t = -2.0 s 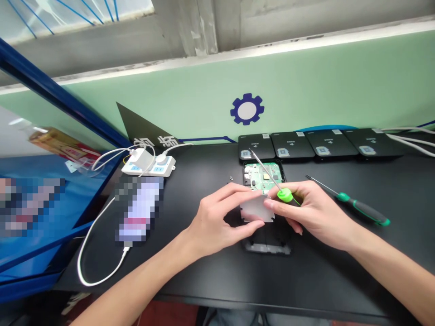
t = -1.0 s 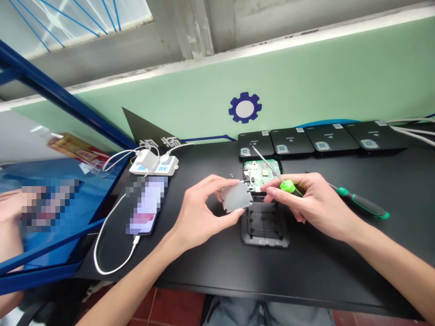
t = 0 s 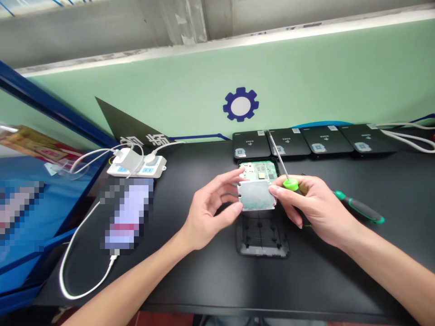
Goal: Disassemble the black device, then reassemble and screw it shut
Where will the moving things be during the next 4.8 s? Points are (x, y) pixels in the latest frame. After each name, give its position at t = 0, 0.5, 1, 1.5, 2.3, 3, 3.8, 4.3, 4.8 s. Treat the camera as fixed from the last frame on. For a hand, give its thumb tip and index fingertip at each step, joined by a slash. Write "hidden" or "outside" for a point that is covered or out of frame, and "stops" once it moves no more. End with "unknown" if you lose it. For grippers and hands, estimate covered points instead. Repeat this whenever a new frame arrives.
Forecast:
notched silver metal plate: (257, 196) (261, 202) (253, 192) (258, 192) (257, 214) (270, 196) (304, 163) (323, 153) (269, 218)
lime green and black screwdriver: (290, 182) (287, 186) (289, 182) (290, 182) (291, 207) (302, 192) (313, 178) (326, 176) (290, 202)
black plastic device cover: (262, 233) (262, 233) (262, 233) (262, 233) (262, 233) (262, 233) (265, 229) (271, 226) (265, 228)
left hand: (244, 204)/(247, 174) (238, 203)/(257, 203) (248, 192)/(243, 195) (238, 180)/(246, 196) (255, 207)/(249, 181) (250, 207)/(246, 205) (249, 246)/(249, 216) (252, 245)/(251, 215) (253, 245)/(246, 220)
right hand: (269, 188)/(273, 201) (268, 191)/(277, 210) (268, 189)/(269, 193) (271, 189)/(273, 195) (265, 227)/(258, 198) (271, 209)/(269, 184) (314, 157)/(286, 174) (337, 147)/(292, 162) (273, 235)/(266, 213)

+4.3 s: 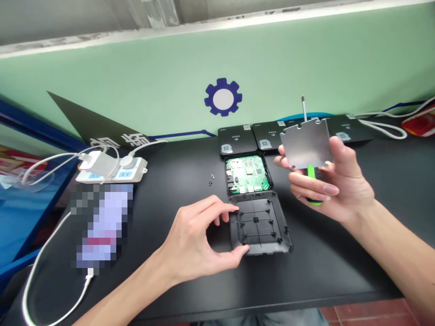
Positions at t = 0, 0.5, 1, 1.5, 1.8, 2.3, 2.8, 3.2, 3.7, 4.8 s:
notched silver metal plate: (307, 144) (257, 215) (256, 223) stops
lime green and black screwdriver: (311, 168) (277, 196) (271, 212) (269, 211) (267, 211) (284, 176) (277, 180) (276, 180) (280, 175) (281, 173)
left hand: (242, 244)/(239, 213) (243, 243)/(235, 219) (242, 240)/(236, 220) (243, 242)/(237, 220) (242, 241)/(236, 219) (232, 214)/(228, 208) (207, 188)/(206, 185) (212, 186)/(209, 183) (212, 185)/(211, 185) (209, 184)/(212, 188)
right hand: (320, 137)/(277, 156) (262, 233)/(254, 210) (263, 234)/(255, 218) (262, 233)/(256, 218) (262, 234)/(249, 214) (263, 187)/(260, 180) (261, 191)/(260, 191) (261, 190)/(261, 190) (263, 180)/(265, 183) (263, 178)/(267, 182)

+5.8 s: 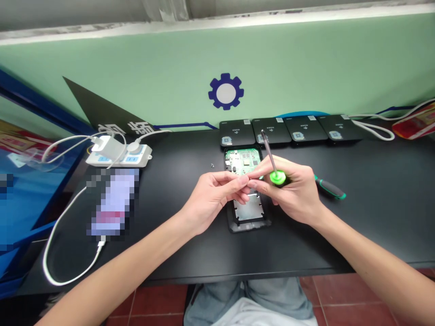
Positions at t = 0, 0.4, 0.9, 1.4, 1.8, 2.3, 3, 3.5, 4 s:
lime green and black screwdriver: (277, 176) (274, 175) (269, 183) (263, 170) (267, 166) (269, 164) (272, 165) (286, 158) (293, 184)
tiny black screw: (247, 178) (241, 175) (240, 180) (222, 162) (216, 156) (219, 161) (222, 163) (242, 182) hidden
left hand: (254, 178)/(251, 187) (246, 175)/(246, 182) (249, 184)/(248, 188) (228, 162)/(229, 165) (222, 157)/(222, 157) (224, 160)/(223, 158) (227, 164)/(224, 163) (241, 185)/(238, 188) (263, 207)/(262, 207)
right hand: (248, 185)/(247, 180) (250, 177)/(247, 178) (246, 185)/(241, 181) (262, 178)/(259, 168) (264, 174)/(267, 165) (266, 171)/(267, 161) (271, 166)/(269, 161) (292, 142)/(296, 137) (275, 166)/(292, 166)

